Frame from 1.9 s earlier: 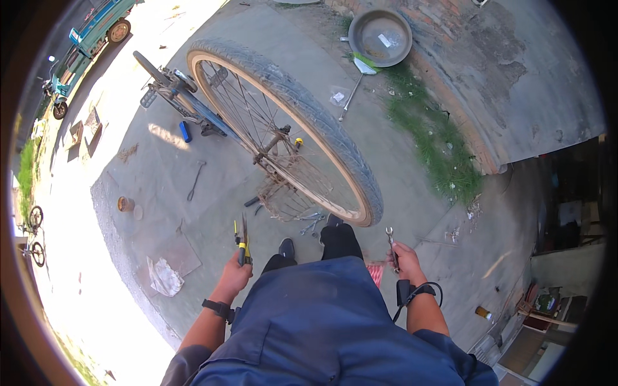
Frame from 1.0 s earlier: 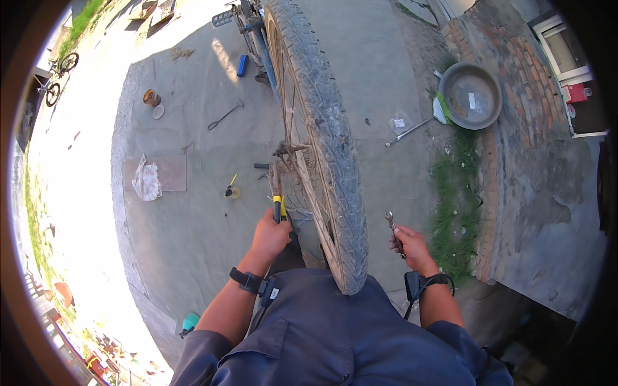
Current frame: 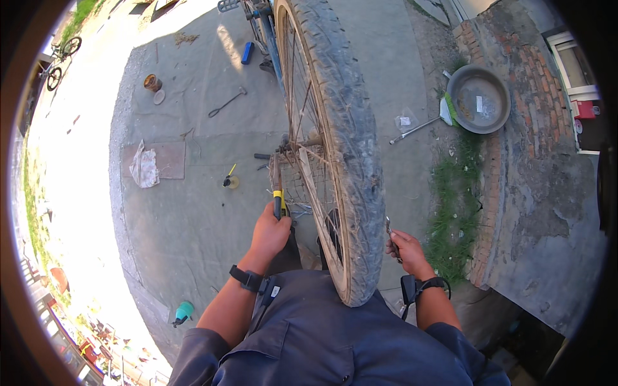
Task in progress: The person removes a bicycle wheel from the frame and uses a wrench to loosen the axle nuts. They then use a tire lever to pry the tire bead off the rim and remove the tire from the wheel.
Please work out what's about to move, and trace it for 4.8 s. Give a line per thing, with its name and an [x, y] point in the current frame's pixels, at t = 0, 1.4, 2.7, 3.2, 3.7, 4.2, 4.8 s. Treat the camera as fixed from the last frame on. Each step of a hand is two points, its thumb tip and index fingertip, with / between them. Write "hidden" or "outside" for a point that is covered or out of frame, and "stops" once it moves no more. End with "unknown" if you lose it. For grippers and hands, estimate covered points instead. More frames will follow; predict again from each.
yellow-handled needle-nose pliers: [278, 193] [281, 185] [278, 181] [268, 186] stops
silver open-end wrench: [392, 238] [392, 249] [380, 216] [338, 162] [334, 160] [335, 156] [334, 153]
left hand: [286, 216]/[282, 205] [295, 206]/[293, 196] [291, 208]/[285, 204] [282, 208]/[278, 199] stops
right hand: [393, 235]/[387, 232] [390, 233]/[384, 230] [382, 214]/[376, 209] [341, 174]/[336, 159] [335, 171]/[333, 156] [337, 166]/[329, 150] [333, 163]/[328, 145]

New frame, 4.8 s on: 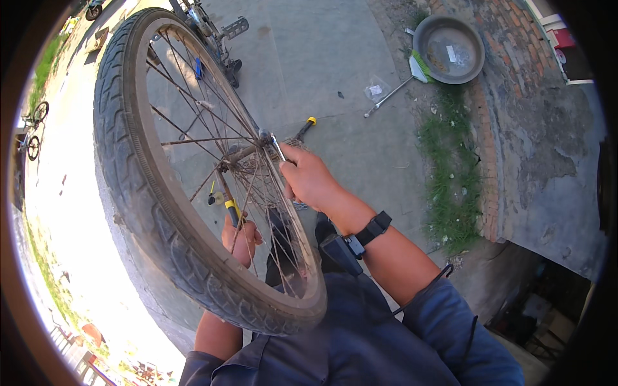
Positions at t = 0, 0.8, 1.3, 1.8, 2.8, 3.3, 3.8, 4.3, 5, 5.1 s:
silver open-end wrench: [281, 153] [279, 141] [269, 128] [265, 116] [280, 144] [276, 125] [265, 103] [291, 159] [277, 133] [274, 125]
left hand: [249, 221]/[245, 215] [249, 227]/[244, 218] [249, 228]/[245, 220] [249, 228]/[245, 220] [248, 229]/[244, 220] [247, 230]/[244, 222] stops
right hand: [281, 165]/[275, 146] [277, 145]/[274, 144] [261, 119]/[263, 114] [263, 91]/[258, 113] [279, 159]/[283, 146] [275, 128]/[276, 118] [248, 59]/[246, 71] [308, 175]/[297, 161] [277, 135]/[274, 128] [271, 125]/[268, 120]

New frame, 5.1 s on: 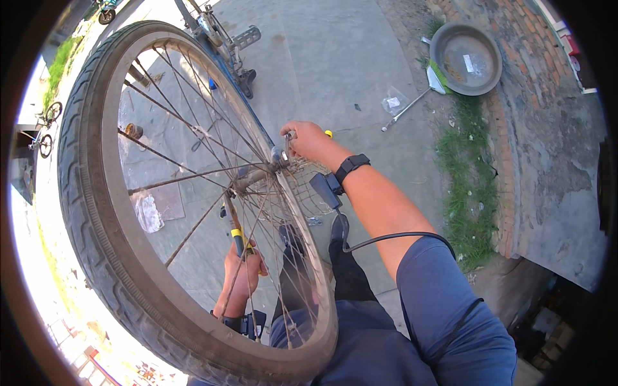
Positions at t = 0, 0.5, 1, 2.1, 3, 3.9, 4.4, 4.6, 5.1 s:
silver open-end wrench: [288, 142] [274, 133] [303, 191] [277, 142] [297, 156] [311, 182] [299, 167] [292, 145] [312, 154]
right hand: [285, 142]/[282, 136] [252, 88]/[254, 106] [315, 221]/[307, 209] [259, 103]/[253, 123] [295, 160]/[289, 152] [332, 202]/[321, 194] [295, 174]/[291, 171] [293, 144]/[289, 141] [330, 163]/[338, 162]

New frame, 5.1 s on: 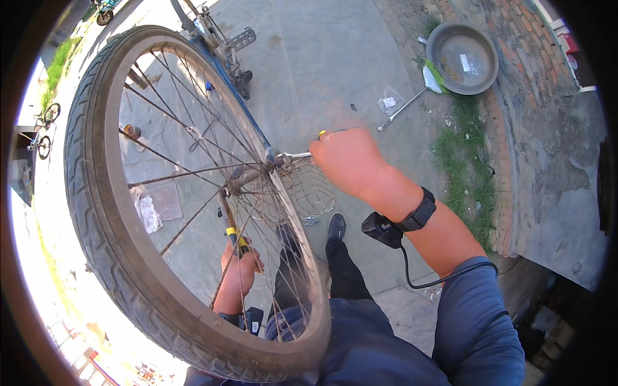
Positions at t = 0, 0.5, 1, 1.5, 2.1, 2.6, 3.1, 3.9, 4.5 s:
silver open-end wrench: [305, 154] [308, 153] [295, 139] [291, 139] [287, 141] [297, 134] [319, 155] [273, 150] [288, 141]
right hand: [323, 163]/[330, 162] [297, 168]/[296, 175] [279, 161]/[278, 161] [277, 157]/[279, 162] [278, 162]/[280, 160] [286, 160]/[282, 155] [311, 162]/[302, 160] [277, 175]/[274, 159] [283, 170]/[283, 159]

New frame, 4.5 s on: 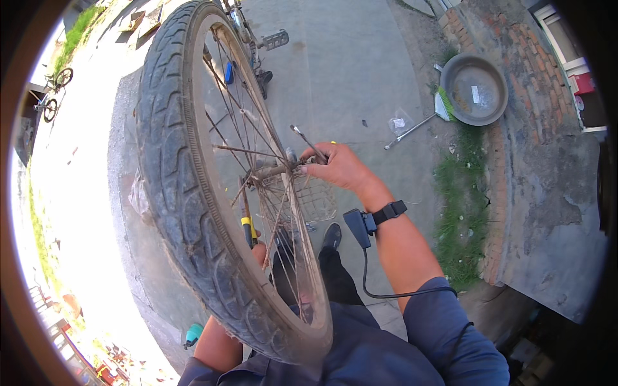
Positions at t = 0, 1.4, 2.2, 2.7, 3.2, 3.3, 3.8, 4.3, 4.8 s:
yellow-handled needle-nose pliers: [247, 221] [253, 217] [237, 191] [246, 171] [243, 183] [237, 184] [234, 188] [226, 176] [228, 171]
bicycle front wheel with worn tire: [268, 172] [268, 172] [268, 172] [252, 177] [258, 173] [255, 175] [260, 172] [262, 173] [269, 170]
left hand: [259, 247]/[256, 237] [267, 239]/[263, 227] [260, 203]/[252, 193] [264, 183]/[254, 176] [258, 193]/[250, 189] [255, 193]/[247, 190] [256, 198]/[245, 191] [255, 186]/[244, 175] [255, 183]/[244, 173]
right hand: [302, 170]/[302, 160] [354, 219]/[348, 210] [364, 242]/[342, 245] [350, 355]/[332, 316] [338, 321]/[333, 322] [337, 315]/[333, 320] [337, 308]/[332, 317] [342, 329]/[330, 321] [338, 306]/[327, 317]

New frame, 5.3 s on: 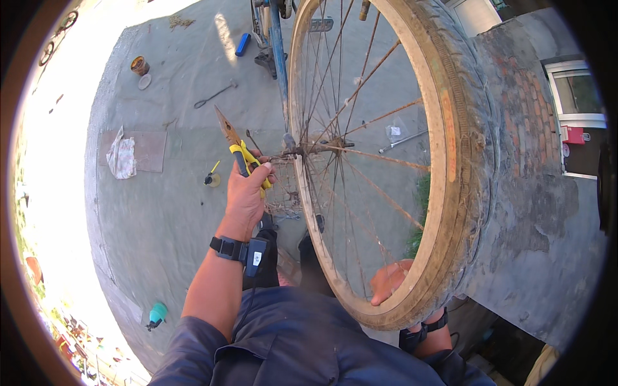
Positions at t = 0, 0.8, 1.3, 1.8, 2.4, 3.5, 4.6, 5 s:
yellow-handled needle-nose pliers: [238, 150] [224, 277] [242, 290] [233, 290] [203, 266] hidden [156, 252] [203, 224]
silver open-end wrench: hidden hidden [283, 281] [248, 288] [259, 247] [270, 278] [247, 232] [250, 225]
wooden folding stool with pink woven seat: hidden [281, 290] [281, 290] [281, 290] [281, 290] [271, 297] [257, 282] [257, 282]
left hand: [265, 166]/[255, 153] [245, 288]/[235, 279] [261, 305]/[253, 294] [246, 306]/[237, 297] [215, 274]/[212, 270] [237, 305]/[239, 308] [163, 251]/[165, 249] [210, 230]/[212, 230]
right hand: [408, 330]/[380, 280] [364, 272]/[361, 282] [282, 290]/[279, 294] [241, 288]/[240, 295] [257, 257]/[255, 258] [267, 290]/[278, 288] [245, 240]/[247, 245] [252, 229]/[253, 231]

